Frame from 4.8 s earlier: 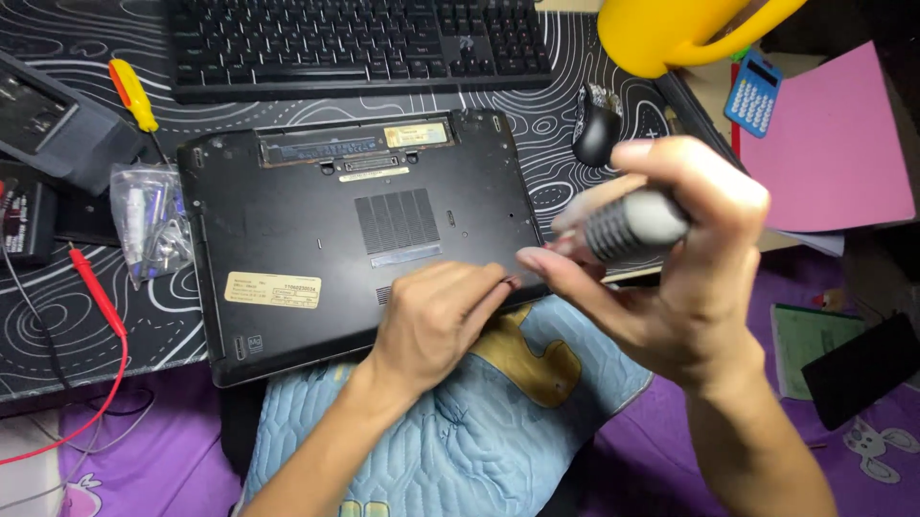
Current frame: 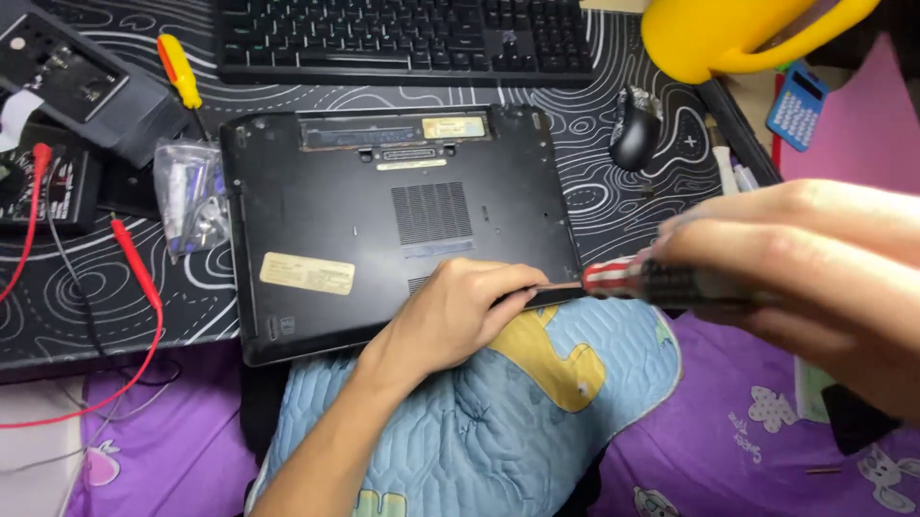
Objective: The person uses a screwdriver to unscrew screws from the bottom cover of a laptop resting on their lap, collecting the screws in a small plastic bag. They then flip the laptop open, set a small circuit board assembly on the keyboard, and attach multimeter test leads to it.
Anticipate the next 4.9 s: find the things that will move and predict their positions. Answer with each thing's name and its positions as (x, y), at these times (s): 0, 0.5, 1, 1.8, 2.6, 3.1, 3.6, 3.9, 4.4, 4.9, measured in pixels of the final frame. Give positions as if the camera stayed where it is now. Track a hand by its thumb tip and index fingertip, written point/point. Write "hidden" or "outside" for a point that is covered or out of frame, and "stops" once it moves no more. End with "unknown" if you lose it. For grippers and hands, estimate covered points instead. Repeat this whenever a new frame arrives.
black Dell laptop: (402, 230) (402, 230) (402, 230) (411, 222) (413, 240) (412, 228) (412, 240) (411, 239) (427, 272) (561, 230)
screwdriver with stars-and-stripes handle: hidden (756, 250) (641, 233) (658, 189) stops
black laptop battery: (739, 132) (739, 132) (739, 132) (761, 154) (471, 73) (416, 107) (412, 126) (411, 125) (436, 177) hidden
left hand: (530, 296)/(546, 284) (249, 294)/(236, 270) (303, 352)/(313, 341) (481, 318)/(467, 260) (402, 81)/(388, 152) (389, 102)/(352, 102) (378, 113)/(356, 138) (404, 144)/(363, 95) (429, 338)/(453, 298) (451, 407)/(561, 322)

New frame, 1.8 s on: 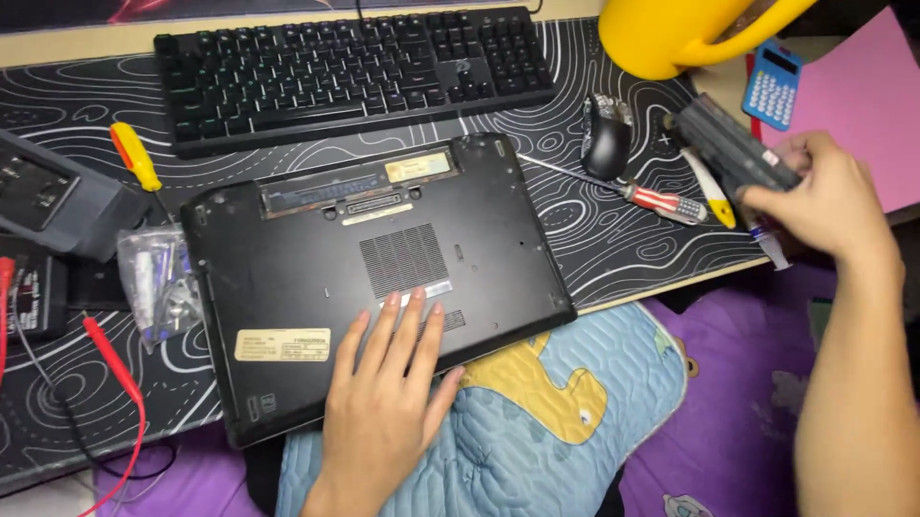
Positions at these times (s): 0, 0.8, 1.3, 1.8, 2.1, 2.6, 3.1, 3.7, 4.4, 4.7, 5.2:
black Dell laptop: (377, 280) (379, 301) (386, 277) (389, 287) (388, 287) (405, 322) (536, 260) (356, 301) (434, 287) (437, 287) (445, 290)
black laptop battery: (736, 146) (406, 131) (369, 158) (370, 176) (368, 175) (401, 224) hidden hidden hidden hidden hidden
left hand: (463, 366)/(440, 309) (341, 145)/(341, 215) (341, 158)/(306, 163) (334, 169)/(317, 194) (363, 198)/(314, 154) (409, 399)/(430, 352) (418, 503)/(513, 409) (365, 397)/(297, 365) (427, 417)/(437, 361) (455, 406)/(443, 358) (503, 388)/(456, 345)
right hand: (746, 200)/(777, 158) (410, 156)/(401, 108) (421, 148)/(410, 131) (419, 152)/(409, 149) (420, 153)/(413, 147) (516, 226)/(502, 206) (546, 359)/(545, 322) (547, 345)/(545, 301) (615, 367)/(601, 323) (618, 359)/(596, 318) (583, 324)/(593, 289)

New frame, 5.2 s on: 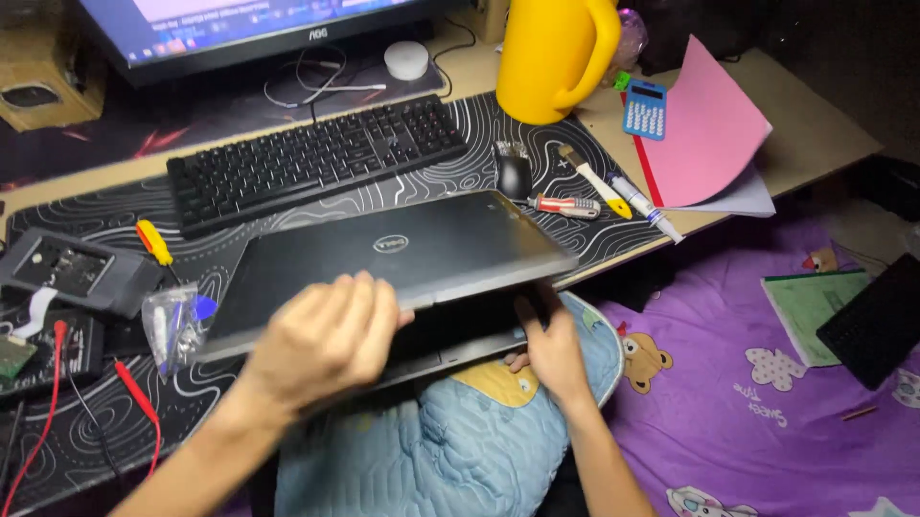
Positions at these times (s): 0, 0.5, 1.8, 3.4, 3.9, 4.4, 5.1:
black Dell laptop: (395, 287) (364, 262) (351, 247) (361, 263) (359, 253) (353, 249) (354, 244)
left hand: (413, 312)/(380, 292) (308, 42)/(269, 70) (422, 165)/(447, 127) (409, 188)/(447, 159) (406, 162)/(431, 115) (319, 203)/(302, 146) (463, 158)/(483, 193)
right hand: (520, 305)/(530, 280) (513, 300)/(521, 253) (442, 228)/(442, 195) (450, 228)/(446, 198) (448, 226)/(444, 196) (448, 227)/(442, 196) (461, 228)/(446, 207)

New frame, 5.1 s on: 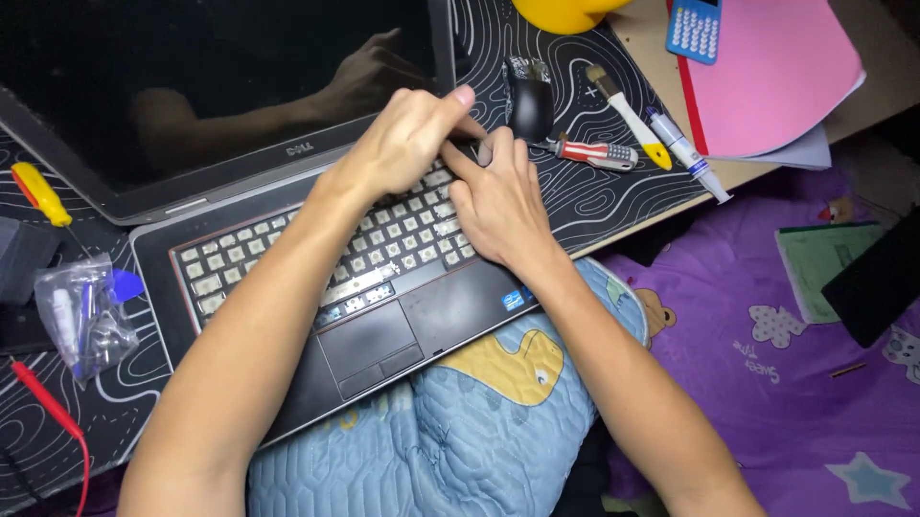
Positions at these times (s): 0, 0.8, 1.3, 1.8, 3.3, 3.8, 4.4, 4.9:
black Dell laptop: (316, 208) (317, 206) (313, 208) (317, 204) (408, 182) (428, 180) stops
left hand: (469, 91)/(492, 139) (460, 98)/(473, 150) (459, 100)/(477, 149) (460, 103)/(480, 141) (485, 112)/(487, 137) (487, 115)/(474, 141) (488, 115)/(480, 135) (489, 112)/(480, 134)
right hand: (459, 184)/(438, 153) (464, 186)/(446, 145) (460, 187)/(442, 153) (539, 166)/(533, 138) (500, 188)/(496, 169) (493, 169)/(505, 162) (490, 162)/(497, 135) (522, 138)/(508, 120)

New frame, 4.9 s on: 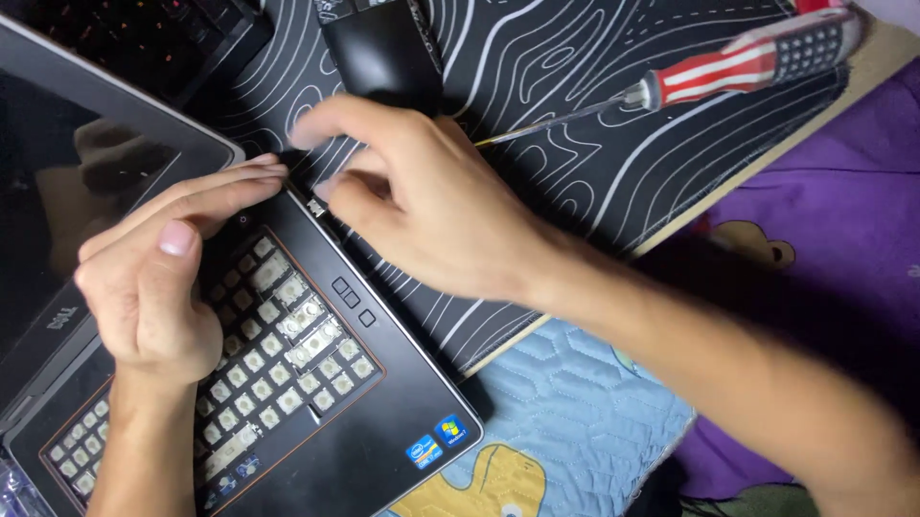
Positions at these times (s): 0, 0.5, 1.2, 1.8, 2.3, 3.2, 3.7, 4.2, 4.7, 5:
black Dell laptop: (172, 352) (147, 360) (123, 373) (181, 345) stops
gray panel assembly with ribbon cable and circuit board: outside outside outside outside outside (127, 399) (166, 391) (160, 330) (134, 356) (134, 356)
left hand: (178, 220)/(271, 191) (173, 221)/(273, 196) (98, 367)/(178, 328) outside outside (246, 377)/outside (213, 435)/(96, 366) (208, 364)/(94, 324) outside/(83, 503) (202, 506)/(133, 495)
right hand: (334, 181)/(294, 155) (347, 216)/(306, 198) (302, 274)/(266, 246) (337, 239)/(291, 214) (344, 250)/(295, 228) (341, 247)/(296, 210) (340, 244)/(301, 201) (342, 239)/(303, 196) (298, 225)/(218, 223) (256, 206)/(246, 210)

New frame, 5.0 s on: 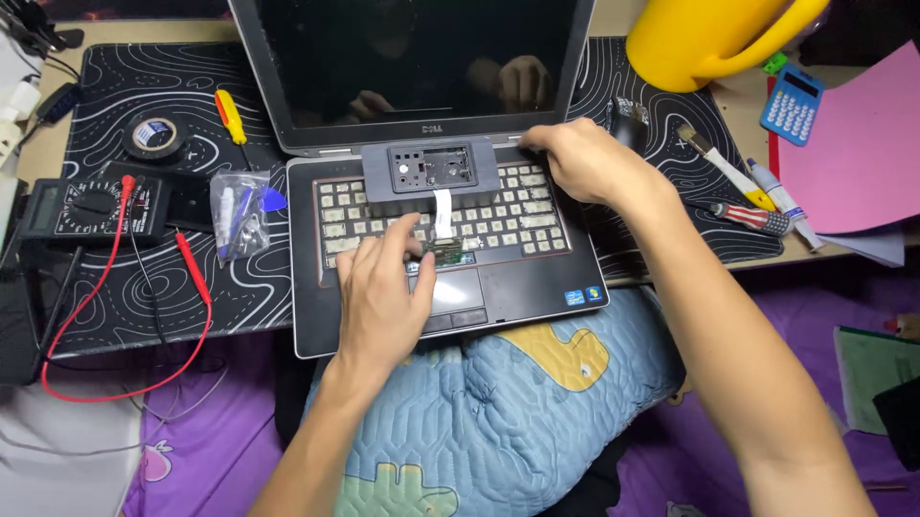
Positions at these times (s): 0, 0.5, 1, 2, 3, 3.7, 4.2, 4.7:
black multimeter with test leads: (95, 210) (95, 210) (93, 213) outside (324, 322) (381, 301) stops
left hand: (430, 261)/(421, 223) (259, 264)/(238, 239) (115, 253)/(90, 169) (80, 99)/outside (344, 373)/(319, 283) (395, 344)/(390, 267) (279, 257)/(257, 228) (49, 204)/(57, 190)
right hand: (555, 149)/(527, 150) (545, 146)/(531, 147) (556, 173)/(528, 144) (505, 443)/(499, 449) (606, 458)/(602, 450) (466, 249)/(463, 230) (464, 270)/(460, 235) (463, 265)/(464, 231)

